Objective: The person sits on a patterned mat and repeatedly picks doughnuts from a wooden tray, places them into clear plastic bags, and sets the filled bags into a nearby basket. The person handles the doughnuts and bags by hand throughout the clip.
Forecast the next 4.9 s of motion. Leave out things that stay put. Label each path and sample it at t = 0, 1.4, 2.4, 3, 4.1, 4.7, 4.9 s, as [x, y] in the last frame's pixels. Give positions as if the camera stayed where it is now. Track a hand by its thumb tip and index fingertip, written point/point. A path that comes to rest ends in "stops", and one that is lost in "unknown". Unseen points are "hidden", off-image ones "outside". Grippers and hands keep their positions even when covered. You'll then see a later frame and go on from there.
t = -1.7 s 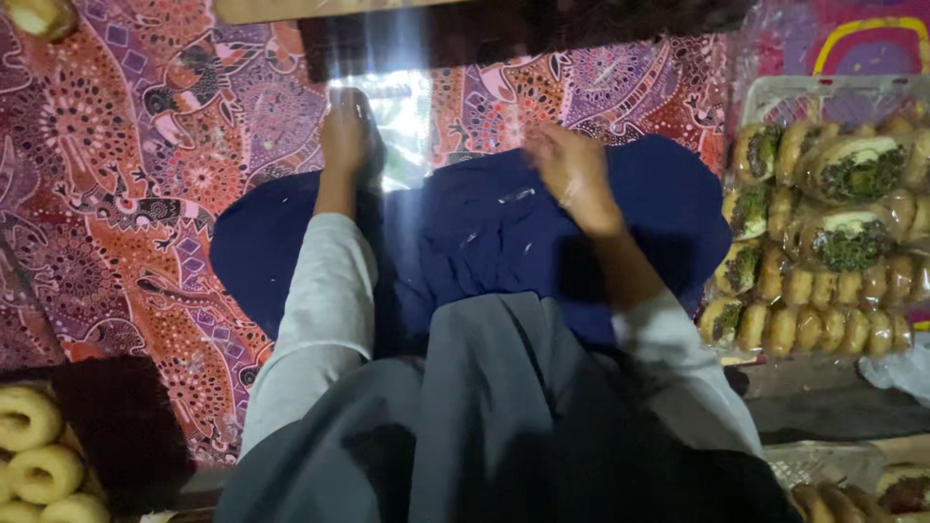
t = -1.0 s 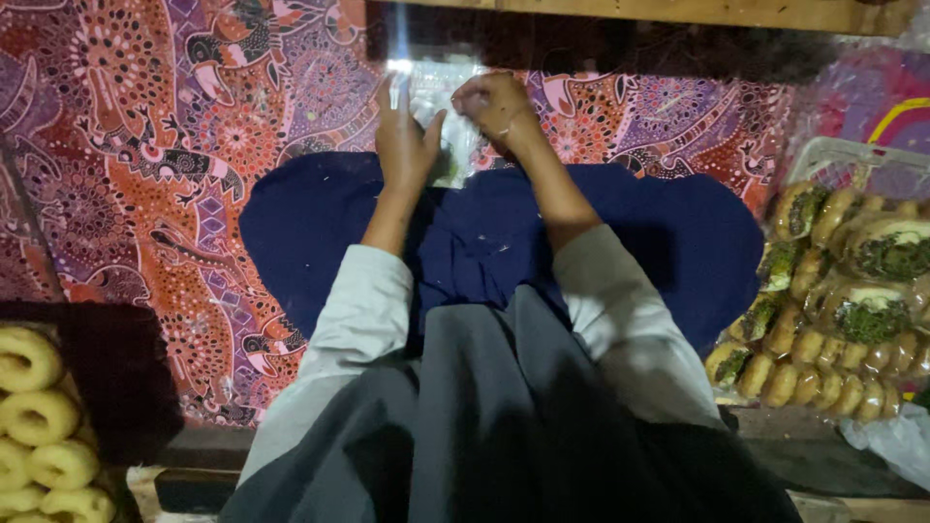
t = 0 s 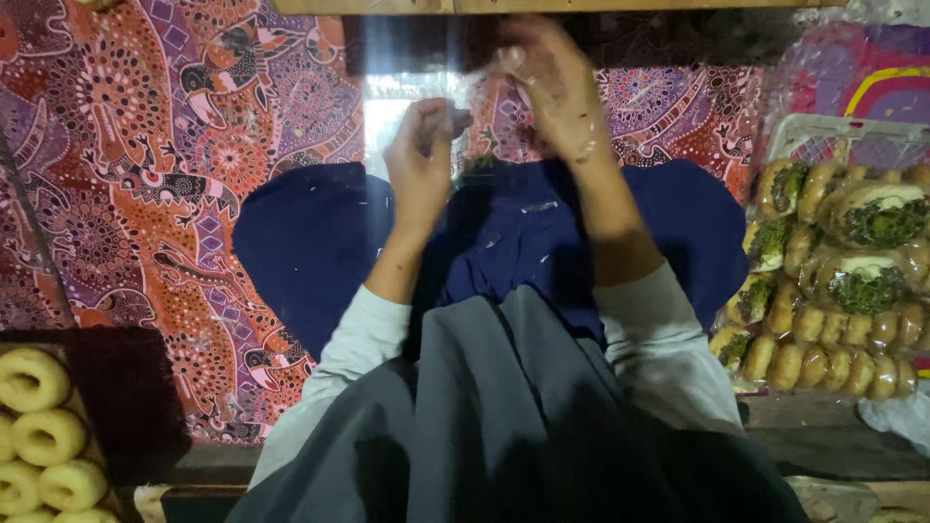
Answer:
chocolate sprinkle doughnut with cream: hidden outside [483, 23] [469, 67] [423, 58] [301, 236] [276, 299]
clear plastic bag with green print: [472, 116] [508, 44] [478, 15] [441, 56] [429, 58] [313, 222] [290, 283]
left hand: [461, 122]/[455, 104] [470, 7]/outside [445, 23]/outside [408, 97]/[391, 70] [468, 129]/[450, 109] [288, 233]/[288, 225] [261, 262]/[258, 259]
right hand: [498, 70]/[506, 25] [559, 44]/[571, 43] [489, 91]/outside [474, 119]/[504, 45] [477, 100]/[475, 26] [352, 206]/[351, 191] [295, 267]/[292, 261]

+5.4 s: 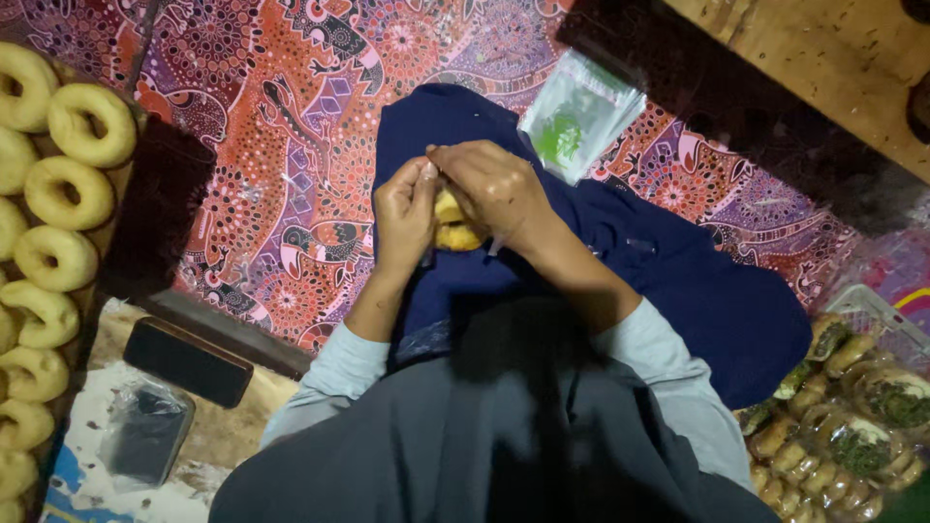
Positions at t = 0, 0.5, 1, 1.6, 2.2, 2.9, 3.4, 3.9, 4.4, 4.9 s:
chocolate sprinkle doughnut with cream: [455, 221] [467, 171] [466, 209] [536, 149] [703, 169] [671, 178] stops
chocolate sprinkle doughnut with cream: outside outside outside outside outside outside outside outside outside [654, 81]
clear plastic bag with green print: [453, 215] [466, 153] [462, 199] [533, 147] [703, 170] [669, 178] stops
clear plastic bag with green print: [580, 118] [580, 118] [580, 118] [580, 118] [595, 121] [662, 98] [726, 64] outside [720, 19] [610, 89]
left hand: [435, 168]/[446, 162] [427, 175]/[428, 162] [408, 169]/[427, 174] [499, 164]/[497, 167] [572, 117]/[584, 108] [642, 92]/[651, 78] [727, 4]/outside outside [686, 40]/[707, 19] [614, 180]/[624, 143]
right hand: [452, 180]/[440, 158] [492, 205]/[495, 153] [482, 155]/[479, 158] [555, 149]/[583, 126] [652, 137]/[691, 118] [677, 112]/[687, 82] [776, 79]/[768, 62] [836, 71]/outside [689, 79]/[789, 20] [606, 128]/[634, 67]

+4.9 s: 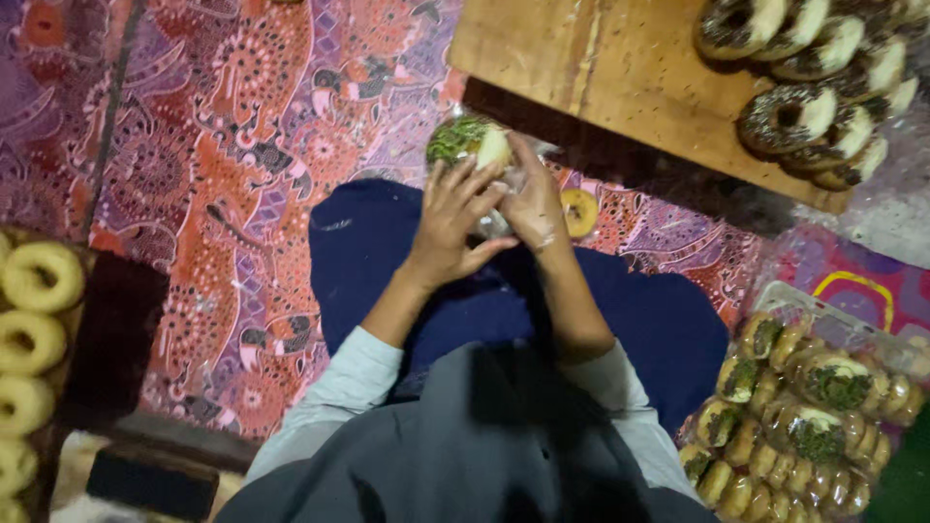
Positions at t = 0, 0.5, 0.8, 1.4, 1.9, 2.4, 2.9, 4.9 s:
chocolate sprinkle doughnut with cream: [575, 214] [575, 214] [575, 214] [575, 214] [575, 214] [575, 214] [575, 214] [678, 286]
chocolate sprinkle doughnut with cream: [468, 148] [361, 284] [363, 275] [379, 255] [370, 263] [365, 239] [355, 251] [695, 305]
clear plastic bag with green print: [575, 214] [575, 214] [575, 214] [575, 214] [575, 214] [575, 214] [575, 214] [677, 285]
clear plastic bag with green print: [474, 154] [365, 276] [369, 272] [383, 255] [373, 263] [363, 229] [356, 246] [692, 304]
left hand: [497, 227]/[494, 195] [337, 246]/[343, 237] [351, 243]/[355, 235] [366, 246]/[369, 235] [363, 246]/[366, 236] [359, 261]/[342, 246] [310, 256]/[322, 261] [579, 207]/[573, 169]
right hand: [484, 184]/[496, 132] [372, 259]/[369, 250] [361, 241]/[347, 218] [385, 209]/[372, 182] [380, 247]/[362, 217] [404, 271]/[400, 229] [396, 218]/[396, 222] [708, 321]/[697, 307]

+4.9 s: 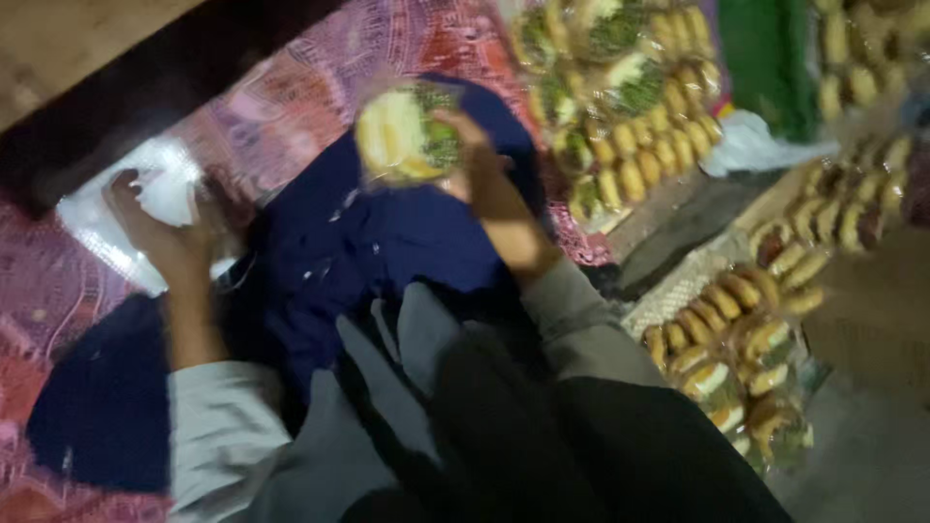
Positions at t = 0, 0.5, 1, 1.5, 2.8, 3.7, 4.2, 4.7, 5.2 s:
chocolate sprinkle doughnut with cream: [389, 138] [629, 123] [636, 118] [599, 131] [599, 131] [599, 131] hidden hidden hidden
chocolate sprinkle doughnut with cream: [421, 134] [645, 135] [652, 129] [629, 147] stops
chocolate sprinkle doughnut with cream: hidden hidden hidden hidden outside [30, 153] [2, 370] [141, 520] outside
clear plastic bag with green print: [389, 138] [629, 123] [636, 118] [599, 131] [599, 131] [599, 131] hidden hidden hidden
clear plastic bag with green print: [421, 134] [645, 135] [652, 129] [629, 147] stops
clear plastic bag with green print: [150, 211] [145, 220] [156, 224] [286, 206] [63, 155] [83, 138] [92, 300] [182, 452] [158, 455]
left hand: [223, 196]/[168, 177] [147, 238]/[138, 238] [197, 225]/[198, 220] [255, 237]/[248, 216] outside [91, 180]/[103, 134] [192, 341]/[129, 340] [132, 478]/[135, 469] [108, 508]/[105, 496]
right hand: [457, 123]/[439, 121] [692, 148]/[689, 135] [615, 138]/[664, 100] [374, 147]/[362, 106] outside [141, 188]/[107, 99] [139, 317]/[73, 265] [135, 484]/[124, 481] [114, 408]/[49, 402]

